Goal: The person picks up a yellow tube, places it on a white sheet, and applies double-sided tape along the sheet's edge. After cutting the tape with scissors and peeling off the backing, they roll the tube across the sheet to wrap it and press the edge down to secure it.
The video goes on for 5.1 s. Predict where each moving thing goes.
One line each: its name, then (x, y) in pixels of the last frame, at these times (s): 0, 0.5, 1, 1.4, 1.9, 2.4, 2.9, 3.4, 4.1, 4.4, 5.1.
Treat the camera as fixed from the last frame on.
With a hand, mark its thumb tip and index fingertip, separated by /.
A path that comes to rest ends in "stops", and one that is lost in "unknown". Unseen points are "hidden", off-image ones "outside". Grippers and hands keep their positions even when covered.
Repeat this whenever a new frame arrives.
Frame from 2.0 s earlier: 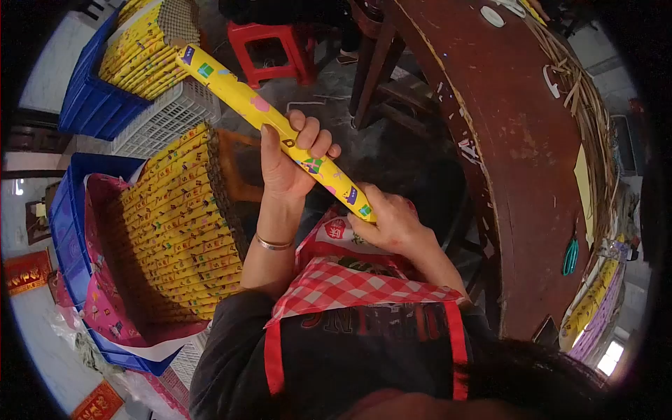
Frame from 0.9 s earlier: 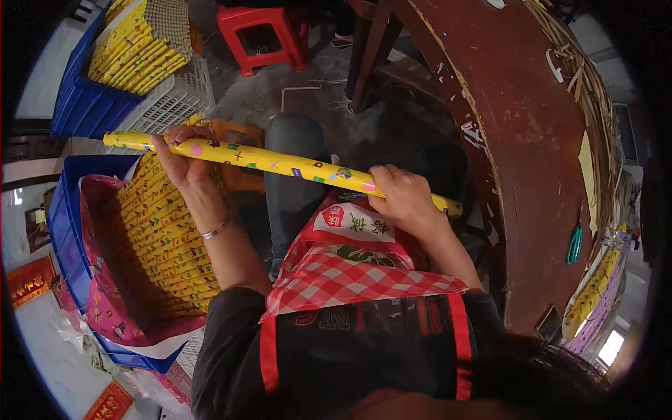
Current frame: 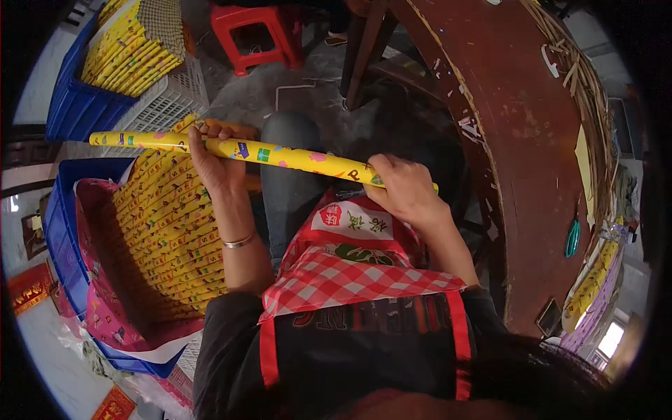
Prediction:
yellow patterned paper-wrapped tube: (271, 155) (270, 152) (232, 134) (233, 111) (231, 61) (260, 80) (254, 147) (243, 143) (251, 133) (251, 137) (255, 121)
left hand: (187, 131)/(201, 131) (252, 130)/(263, 137) (278, 126)/(280, 133) (341, 146)/(334, 139) (350, 158)/(342, 143) (361, 163)/(359, 145) (340, 173)/(331, 159) (335, 174)/(325, 163) (328, 168)/(309, 161) (325, 170)/(309, 162) (328, 171)/(315, 155)
right hand: (372, 185)/(376, 168) (355, 182)/(359, 164) (348, 190)/(355, 171) (355, 181)/(362, 161) (357, 198)/(372, 183) (383, 203)/(392, 190) (383, 211)/(386, 199) (382, 219)/(387, 203) (378, 228)/(378, 216) (377, 228)/(375, 223) (383, 224)/(382, 218)

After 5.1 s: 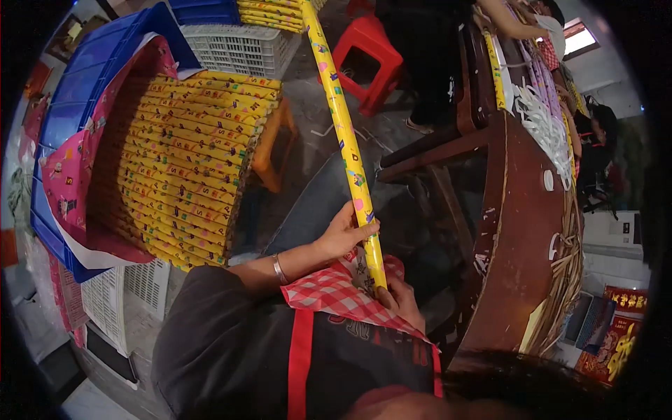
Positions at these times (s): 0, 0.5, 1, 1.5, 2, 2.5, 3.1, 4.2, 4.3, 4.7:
yellow patterned paper-wrapped tube: (348, 145) (353, 153) (350, 145) (339, 152) (332, 146) (253, 94) (246, 193) (220, 156) (218, 152) (229, 146)
left hand: (374, 227)/(370, 208) (372, 225)/(372, 202) (373, 219)/(383, 190) (351, 193)/(354, 166) (341, 174)/(352, 163) (267, 106)/(267, 98) (205, 206)/(202, 197) (283, 170)/(280, 171) (275, 164)/(274, 167) (268, 163)/(265, 161)
right hand: (379, 289)/(378, 284) (378, 289)/(383, 281) (374, 273)/(387, 252) (369, 267)/(381, 244) (375, 262)/(389, 240) (381, 237)/(401, 209) (372, 176)/(370, 142) (334, 223)/(341, 205) (331, 221)/(336, 202) (321, 221)/(327, 195)

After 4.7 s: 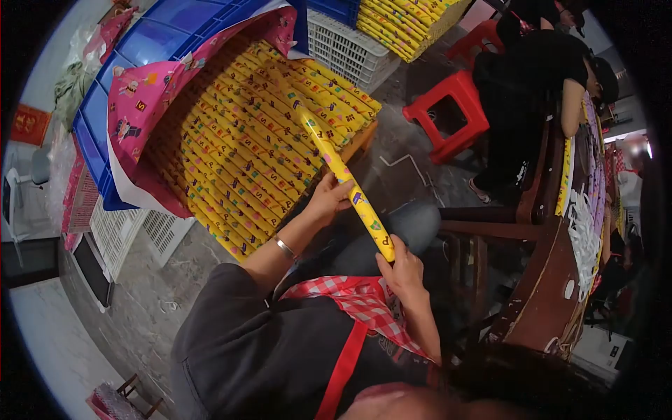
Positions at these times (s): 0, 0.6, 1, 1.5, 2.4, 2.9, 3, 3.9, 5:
yellow patterned paper-wrapped tube: (329, 153) (313, 106) (297, 88) (302, 91) (306, 92) (301, 88) stops
left hand: (352, 182)/(348, 177) (321, 104)/(321, 106) (306, 83)/(304, 86) (315, 85)/(290, 77) (362, 130)/(351, 122) (353, 127)/(348, 124) (351, 128)/(348, 125) (356, 127)/(348, 125) (367, 108)/(359, 108)
right hand: (379, 256)/(394, 235) (377, 270)/(387, 252) (381, 265)/(388, 247) (380, 264)/(386, 247) (381, 264)/(388, 246) (382, 266)/(389, 247) (382, 266)/(388, 247) (531, 196)/(540, 189) (549, 220)/(559, 212)

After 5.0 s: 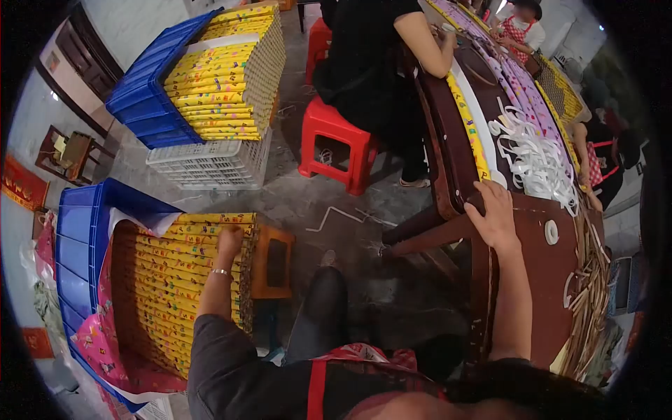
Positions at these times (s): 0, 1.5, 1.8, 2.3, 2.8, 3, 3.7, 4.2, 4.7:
yellow patterned tube with loose white-backed sheet: hidden (217, 78) (230, 78) (226, 81) (226, 84) (232, 80) (314, 108) hidden (545, 417)
left hand: (241, 229)/(238, 231) (250, 79)/(243, 85) (277, 79)/(264, 85) (254, 74)/(258, 77) (251, 73)/(260, 74) (263, 70)/(269, 72) (441, 196)/(432, 191) (503, 403)/(512, 392) outside
right hand: (470, 206)/(479, 184) (490, 224)/(494, 209) (480, 224)/(491, 203) (476, 217)/(482, 194) (473, 212)/(482, 193) (473, 211)/(480, 191) (473, 214)/(481, 188) (544, 394)/(586, 373) unknown

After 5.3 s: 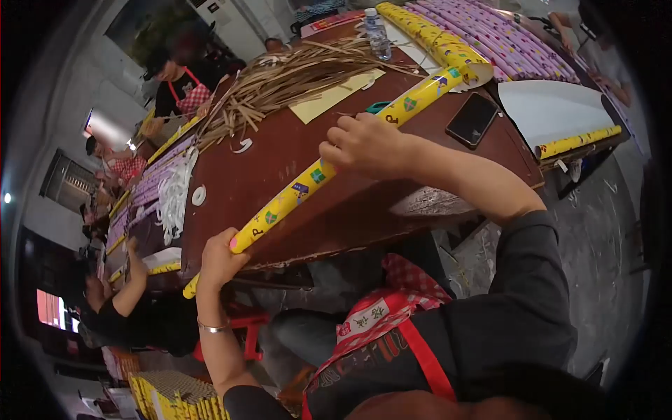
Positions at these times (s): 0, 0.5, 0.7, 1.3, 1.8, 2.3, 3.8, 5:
yellow patterned tube with loose white-backed sheet: (315, 176) (309, 160) (317, 162) (301, 201) (302, 214) (311, 203) (347, 191) (313, 213)
left hand: (246, 248)/(238, 241) (240, 205)/(235, 197) (261, 198)/(254, 190) (268, 233)/(265, 222) (272, 234)/(264, 219) (272, 233)/(263, 219) (281, 219)/(277, 204) (257, 212)/(251, 208)
right hand: (341, 158)/(335, 150) (361, 133)/(360, 127) (387, 125)/(386, 117) (401, 180)/(395, 162) (384, 209)/(385, 188) (362, 195)/(363, 176) (395, 188)/(393, 165) (493, 159)/(503, 135)

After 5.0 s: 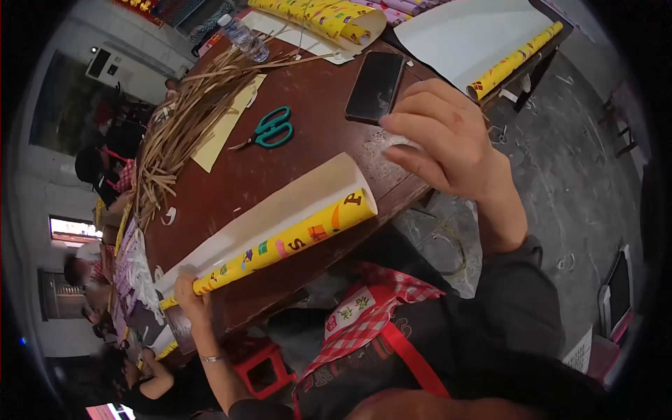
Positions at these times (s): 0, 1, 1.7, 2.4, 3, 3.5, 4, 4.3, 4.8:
yellow patterned tube with loose white-backed sheet: (252, 257) (264, 254) (265, 249) (267, 250) (249, 231) (233, 251) (235, 266) (239, 272) (249, 273)
left hand: (203, 281)/(195, 281) (212, 284)/(205, 278) (196, 276)/(188, 276) (200, 279)/(191, 276) (218, 278)/(207, 269) (237, 268)/(216, 262) (242, 271)/(226, 266) (250, 281)/(230, 274) (242, 295)/(229, 284)
right hand: (392, 154)/(390, 120) (370, 190)/(356, 176) (371, 177)/(336, 157) (369, 171)/(336, 150) (364, 119)/(358, 104) (310, 181)/(288, 168) (302, 223)/(278, 212) (299, 221)/(278, 210) (305, 237)/(284, 225)

